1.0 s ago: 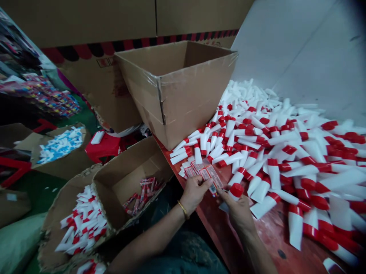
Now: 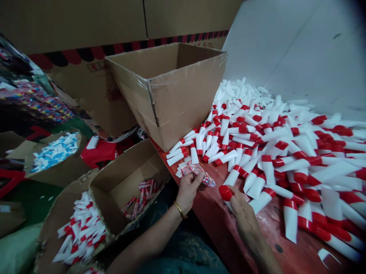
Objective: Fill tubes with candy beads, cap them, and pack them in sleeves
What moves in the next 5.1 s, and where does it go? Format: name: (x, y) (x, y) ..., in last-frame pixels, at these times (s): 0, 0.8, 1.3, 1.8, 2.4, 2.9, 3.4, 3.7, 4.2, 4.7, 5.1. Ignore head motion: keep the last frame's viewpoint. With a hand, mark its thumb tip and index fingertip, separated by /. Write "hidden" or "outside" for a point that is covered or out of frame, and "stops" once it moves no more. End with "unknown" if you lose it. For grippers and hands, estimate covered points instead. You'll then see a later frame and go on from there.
white tube with red cap: (227, 196) (228, 196) (233, 197) (219, 195) (222, 196) (219, 197) (216, 199) (218, 198) (216, 197) (207, 192) (205, 184)
red printed plastic sleeve: (203, 176) (205, 176) (211, 182) (201, 180) (199, 179) (203, 181) (195, 181) (196, 178) (201, 177) (199, 172) (203, 181)
left hand: (204, 173)/(205, 178) (207, 176)/(207, 179) (218, 184)/(215, 189) (204, 180)/(209, 183) (196, 173)/(200, 177) (199, 175)/(203, 180) (193, 174)/(200, 178) (197, 175)/(200, 180) (209, 182)/(207, 179) (206, 178)/(207, 179) (207, 179)/(208, 177)
right hand: (227, 196)/(221, 186) (225, 198)/(226, 190) (225, 195)/(225, 188) (208, 198)/(207, 192) (217, 200)/(223, 190) unknown

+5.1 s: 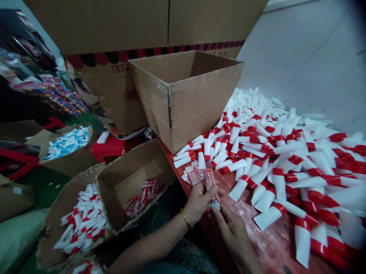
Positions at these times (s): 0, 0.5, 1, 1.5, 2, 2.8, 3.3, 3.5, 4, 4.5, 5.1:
white tube with red cap: (212, 190) (208, 187) (142, 185) hidden hidden hidden hidden hidden hidden hidden hidden
red printed plastic sleeve: (211, 187) (208, 187) (142, 187) hidden hidden hidden hidden hidden hidden hidden hidden
white tube with red cap: (239, 188) (239, 188) (239, 188) (237, 190) (238, 191) (250, 196) (248, 204) (246, 208) (235, 208) (230, 199) (223, 187)
red printed plastic sleeve: hidden hidden hidden hidden hidden (226, 182) (224, 183) (223, 184) (223, 184) (216, 175) (222, 187)
left hand: (216, 185)/(216, 183) (216, 190)/(219, 196) (149, 189)/(148, 193) (181, 177)/(181, 174) (208, 174)/(206, 174) (230, 183)/(227, 186) (226, 178)/(222, 184) (224, 179)/(220, 183) (227, 185)/(224, 184) (225, 179)/(221, 180) (230, 188)/(228, 188)
right hand: (214, 209)/(211, 214) (214, 207)/(209, 203) (241, 181)/(250, 183) (238, 195)/(241, 191) (239, 196)/(241, 192) (235, 187)/(235, 191) (247, 193)/(239, 199) (243, 209)/(239, 198) (229, 207)/(234, 194) (236, 210)/(231, 213) (230, 209)/(223, 203)

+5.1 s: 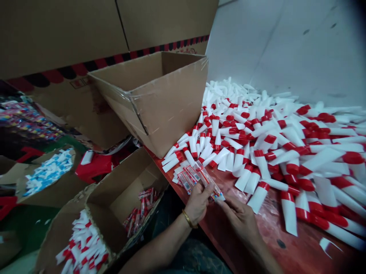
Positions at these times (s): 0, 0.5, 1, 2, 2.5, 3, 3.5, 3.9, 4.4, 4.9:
white tube with red cap: (208, 182) (190, 182) (124, 218) hidden hidden hidden hidden hidden hidden hidden
red printed plastic sleeve: (208, 182) (191, 184) (124, 219) hidden hidden hidden hidden hidden hidden hidden
white tube with red cap: (259, 197) (259, 197) (253, 191) (244, 182) (224, 176) (227, 185) (223, 200) (220, 197) (217, 190) (207, 180)
red printed plastic sleeve: hidden hidden hidden hidden (198, 173) (204, 177) (204, 179) (203, 177) (202, 173) (207, 180)
left hand: (213, 182)/(214, 181) (196, 183)/(195, 184) (130, 218)/(128, 224) (195, 168)/(194, 170) (203, 175)/(203, 183) (207, 174)/(207, 178) (203, 173)/(202, 176) (212, 180)/(210, 179) (215, 180)/(216, 182) (218, 185)/(224, 188)
right hand: (219, 201)/(213, 197) (213, 196)/(214, 202) (232, 171)/(246, 156) (235, 180)/(240, 183) (208, 173)/(208, 172) (212, 180)/(213, 187) (219, 202)/(219, 193) (215, 197)/(217, 190) (211, 191)/(216, 181) (221, 196)/(217, 204)

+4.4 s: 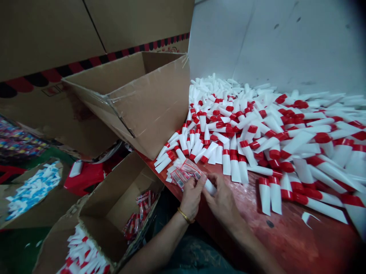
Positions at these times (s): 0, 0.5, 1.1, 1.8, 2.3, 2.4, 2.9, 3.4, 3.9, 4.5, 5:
white tube with red cap: (207, 184) (197, 176) (193, 182) (181, 188) (127, 217) hidden hidden hidden hidden hidden hidden
red printed plastic sleeve: (193, 170) (198, 176) (194, 183) (182, 189) (127, 218) hidden hidden hidden hidden hidden hidden
white tube with red cap: (265, 196) (265, 196) (265, 196) (265, 196) (262, 191) (259, 191) (254, 193) (221, 174) (224, 178) (222, 180) (226, 176)
left hand: (205, 174)/(207, 176) (208, 179)/(214, 181) (195, 172)/(199, 170) (182, 177)/(183, 181) (135, 209)/(131, 213) (141, 197)/(138, 196) (193, 167)/(190, 166) (201, 172)/(202, 172) (200, 170)/(204, 178) (194, 170)/(193, 167) (201, 168)/(201, 168)
right hand: (203, 186)/(207, 175) (212, 189)/(209, 197) (208, 194)/(204, 197) (204, 195)/(206, 203) (261, 193)/(269, 190) (260, 196)/(266, 191) (257, 198)/(259, 191) (211, 174)/(212, 174) (211, 176)/(211, 176) (212, 180)/(214, 181) (215, 176)/(217, 175)

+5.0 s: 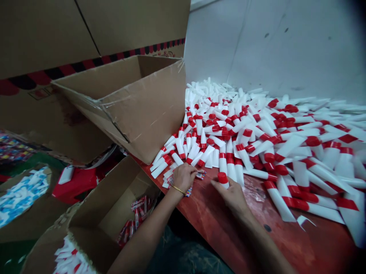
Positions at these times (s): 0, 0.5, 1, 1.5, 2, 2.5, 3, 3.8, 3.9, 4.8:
white tube with red cap: (223, 180) (226, 176) (222, 183) (220, 194) (213, 191) (202, 181) (194, 182) hidden hidden hidden
red printed plastic sleeve: (198, 174) (204, 174) (202, 179) (199, 178) (198, 177) (201, 180) (196, 182) hidden hidden hidden
white tube with red cap: (223, 163) (223, 163) (223, 163) (223, 163) (223, 163) (223, 163) (223, 163) (223, 163) (225, 166) (225, 177)
left hand: (198, 172)/(198, 172) (206, 182)/(205, 190) (203, 175)/(204, 178) (198, 174)/(198, 179) (209, 182)/(205, 178) (210, 184)/(210, 183) (201, 181)/(202, 178) (126, 219)/(123, 220) (136, 209)/(134, 206) (189, 172)/(190, 171)
right hand: (212, 180)/(214, 179) (210, 174)/(213, 176) (208, 177)/(213, 185) (216, 194)/(214, 188) (208, 192)/(210, 182) (214, 196)/(216, 205) (208, 196)/(207, 204) (224, 167)/(229, 165) (228, 171)/(232, 170) (227, 182)/(227, 179)

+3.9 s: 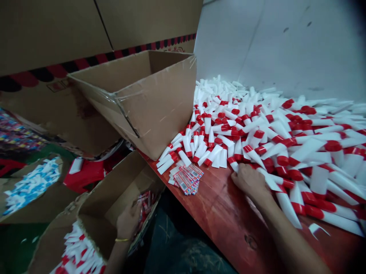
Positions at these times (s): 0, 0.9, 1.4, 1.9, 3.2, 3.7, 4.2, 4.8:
white tube with red cap: (235, 166) (238, 179) (227, 175) (248, 186) (253, 200) (267, 204) (242, 205) (217, 187)
red printed plastic sleeve: hidden hidden (202, 175) (208, 174) (207, 181) (207, 179) (207, 181) (210, 183)
left hand: (142, 202)/(140, 200) (196, 170)/(197, 170) (202, 174)/(202, 176) (208, 174)/(211, 176) (207, 178)/(207, 184) (204, 176)/(205, 179) (219, 184)/(216, 182) (219, 186)/(219, 182)
right hand: (236, 172)/(240, 171) (235, 183)/(234, 180) (206, 171)/(206, 171) (215, 179)/(218, 182) (221, 191)/(220, 184) (232, 198)/(226, 189) (219, 199)/(219, 186) (221, 198)/(214, 197)

